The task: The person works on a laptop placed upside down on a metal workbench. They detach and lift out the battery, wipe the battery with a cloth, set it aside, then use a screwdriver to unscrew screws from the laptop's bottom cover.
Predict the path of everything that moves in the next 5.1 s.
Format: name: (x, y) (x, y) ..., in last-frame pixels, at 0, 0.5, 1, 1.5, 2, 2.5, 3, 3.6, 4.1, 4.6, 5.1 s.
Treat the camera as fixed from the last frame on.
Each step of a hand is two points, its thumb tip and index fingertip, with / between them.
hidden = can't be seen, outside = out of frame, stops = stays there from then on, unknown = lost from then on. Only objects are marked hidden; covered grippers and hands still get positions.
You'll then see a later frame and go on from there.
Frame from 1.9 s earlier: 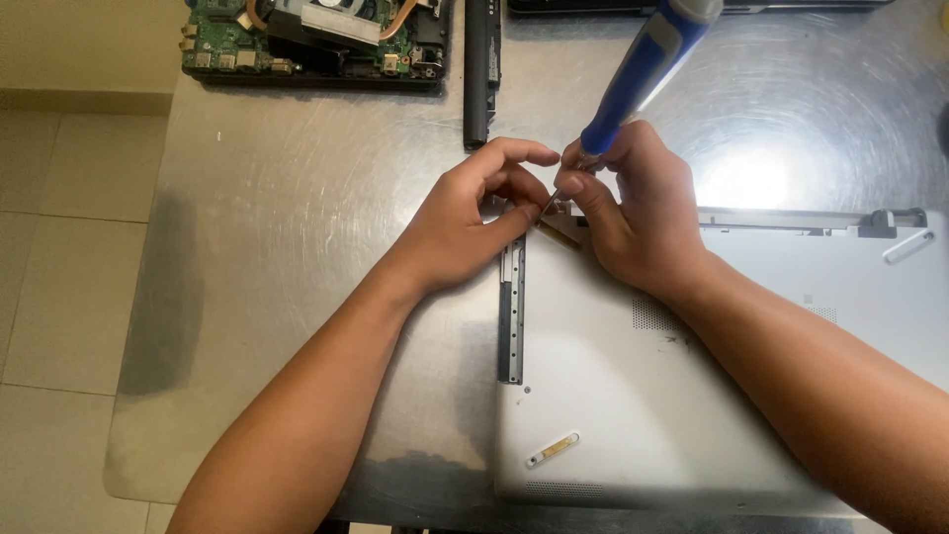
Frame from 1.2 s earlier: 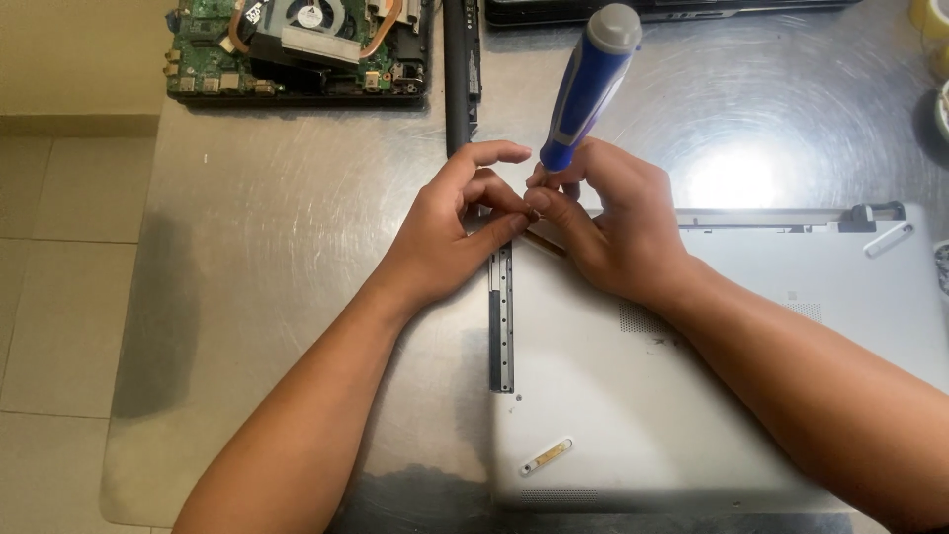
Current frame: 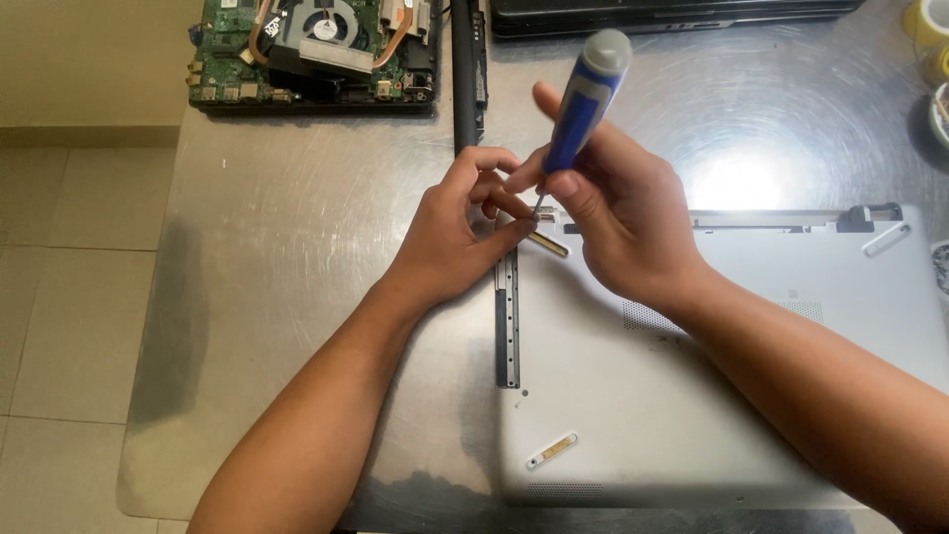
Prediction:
blue and grey screwdriver: (572, 131) (573, 127) (571, 121) (553, 124) (555, 126) (568, 119) (570, 119) (556, 120) (587, 96) (614, 102) (591, 284)
left hand: (533, 226)/(517, 174) (538, 227)/(517, 174) (537, 220)/(520, 155) (541, 212)/(518, 145) (543, 230)/(530, 174) (538, 223)/(529, 211) (510, 228)/(512, 216) (513, 228)/(520, 220) (512, 228)/(518, 220) (521, 232)/(516, 222) (528, 227)/(503, 221)
right hand: (552, 177)/(544, 95) (548, 185)/(566, 142) (533, 192)/(555, 161) (523, 205)/(575, 147) (530, 203)/(547, 192) (543, 189)/(533, 185) (537, 191)/(522, 173) (533, 193)/(529, 188) (551, 173)/(535, 162) (558, 176)/(550, 161) (522, 224)/(521, 216)

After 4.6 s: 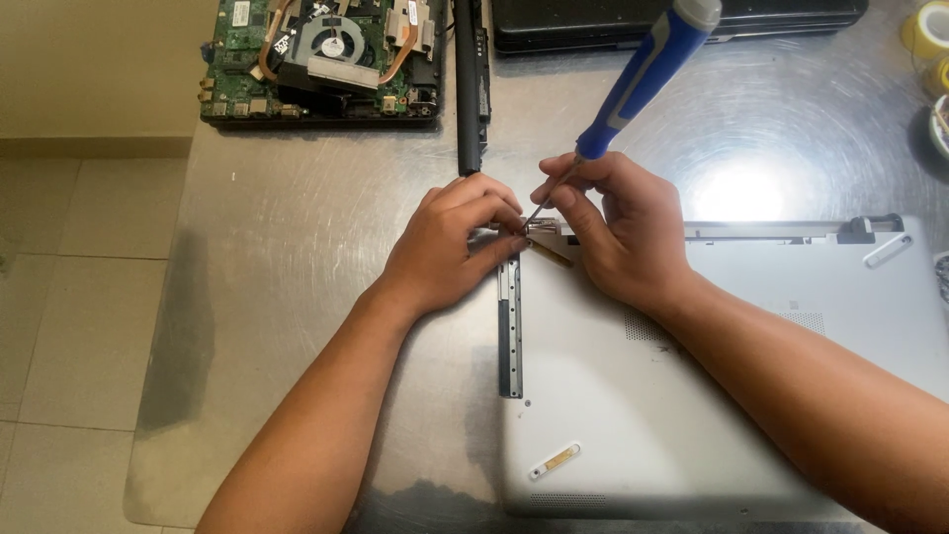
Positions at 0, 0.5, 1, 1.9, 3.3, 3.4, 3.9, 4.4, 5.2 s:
blue and grey screwdriver: (615, 116) (593, 293) (604, 300) outside outside outside (799, 204) (776, 245) (772, 229)
left hand: (525, 242)/(519, 232) (532, 237)/(507, 231) (541, 231)/(517, 202) (503, 219)/(509, 202) (533, 245)/(531, 222) stops
right hand: (561, 187)/(553, 172) (526, 234)/(525, 226) (533, 225)/(536, 227) outside outside outside (706, 299)/(733, 295) (683, 305)/(701, 300) (724, 311)/(708, 283)

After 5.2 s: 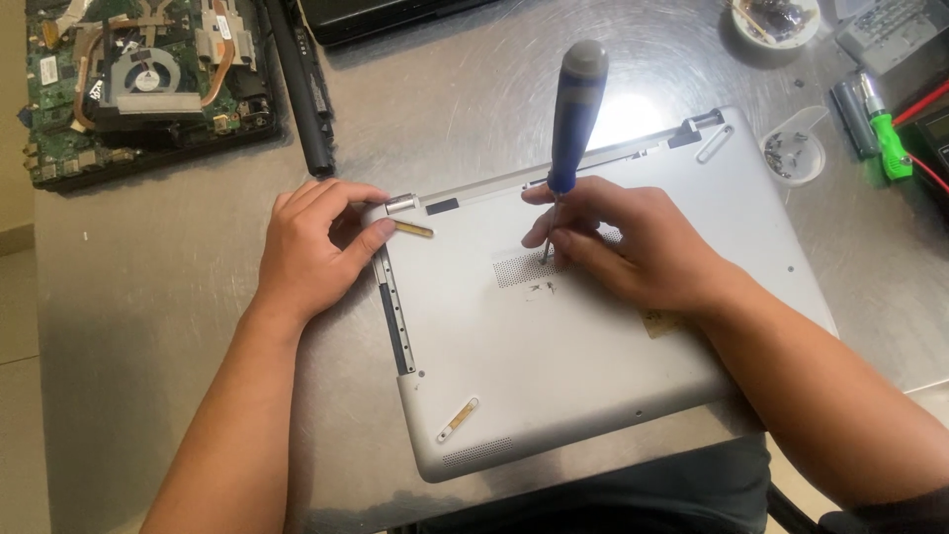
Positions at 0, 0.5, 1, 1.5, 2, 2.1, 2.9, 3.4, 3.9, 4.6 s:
blue and grey screwdriver: (568, 153) (594, 172) (594, 179) (619, 155) (758, 36) (845, 4) outside outside outside (932, 209)
tiny screw: (544, 263) (541, 265) (541, 263) (541, 261) (609, 203) (668, 174) hidden hidden hidden hidden
left hand: (394, 221)/(384, 201) (395, 222)/(384, 201) (394, 220)/(385, 201) (393, 222)/(384, 200) (390, 221)/(381, 203) (387, 227)/(384, 206) (378, 227)/(376, 202) (374, 227)/(373, 202) (374, 225)/(374, 201) (364, 218)/(365, 195)
right hand: (553, 239)/(532, 217) (556, 245)/(541, 223) (552, 248)/(540, 228) (559, 238)/(551, 228) (655, 135)/(648, 135) (734, 92)/(732, 106) (891, 61)/(889, 73) (888, 65)/(880, 76) (888, 64)/(888, 83) (859, 266)/(871, 258)

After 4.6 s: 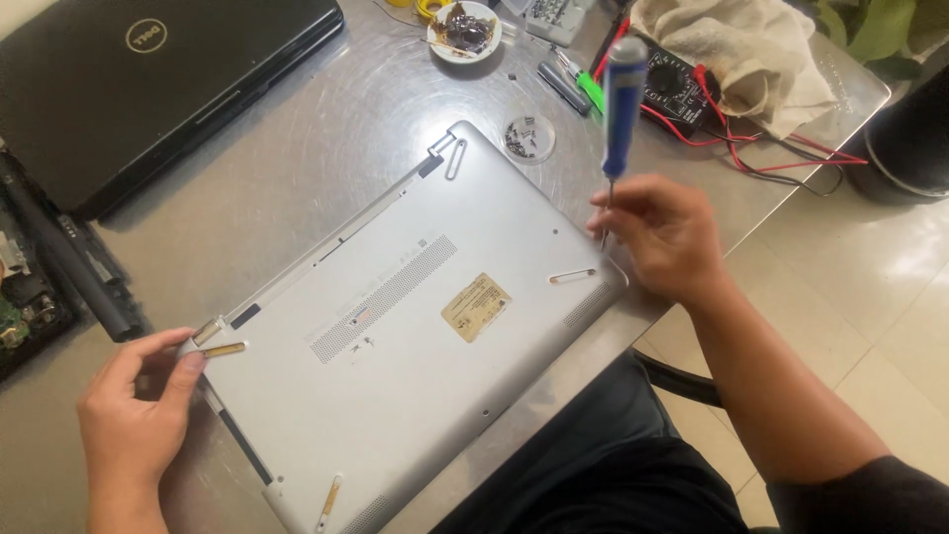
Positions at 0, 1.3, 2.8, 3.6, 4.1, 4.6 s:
blue and grey screwdriver: (617, 148) (639, 197) (611, 184) (643, 183) stops
left hand: (195, 358)/(187, 336) (215, 321)/(213, 325) (572, 236)/(573, 218) (580, 252)/(578, 222) stops
right hand: (599, 211)/(601, 202) (598, 243)/(613, 247) (579, 254)/(582, 236) (596, 244)/(587, 230) (594, 249)/(600, 207) (613, 234)/(601, 214)

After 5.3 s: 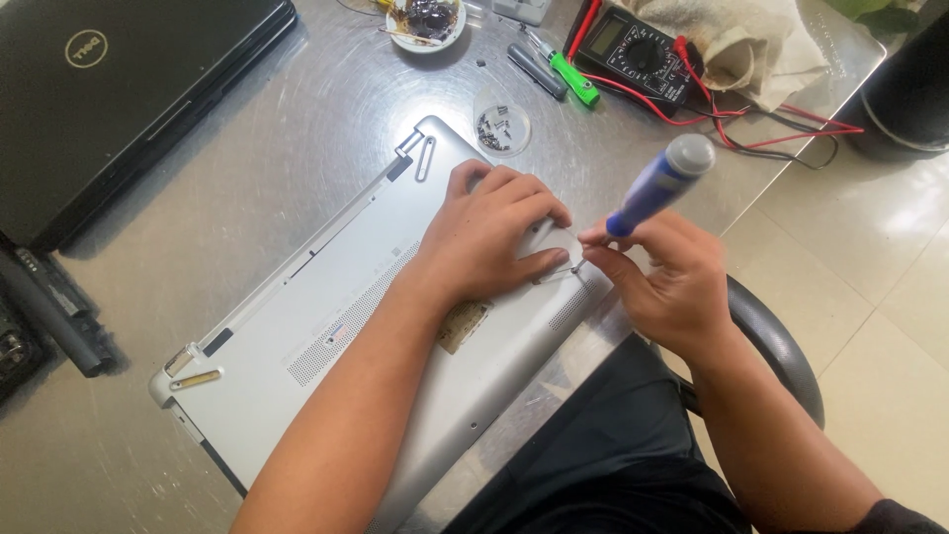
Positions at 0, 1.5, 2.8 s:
blue and grey screwdriver: (638, 205) (699, 180) (703, 181)
left hand: (564, 255)/(562, 224) (562, 254)/(561, 225) (484, 120)/(496, 92)
right hand: (587, 246)/(589, 239) (621, 224)/(616, 198) (606, 206)/(621, 198)

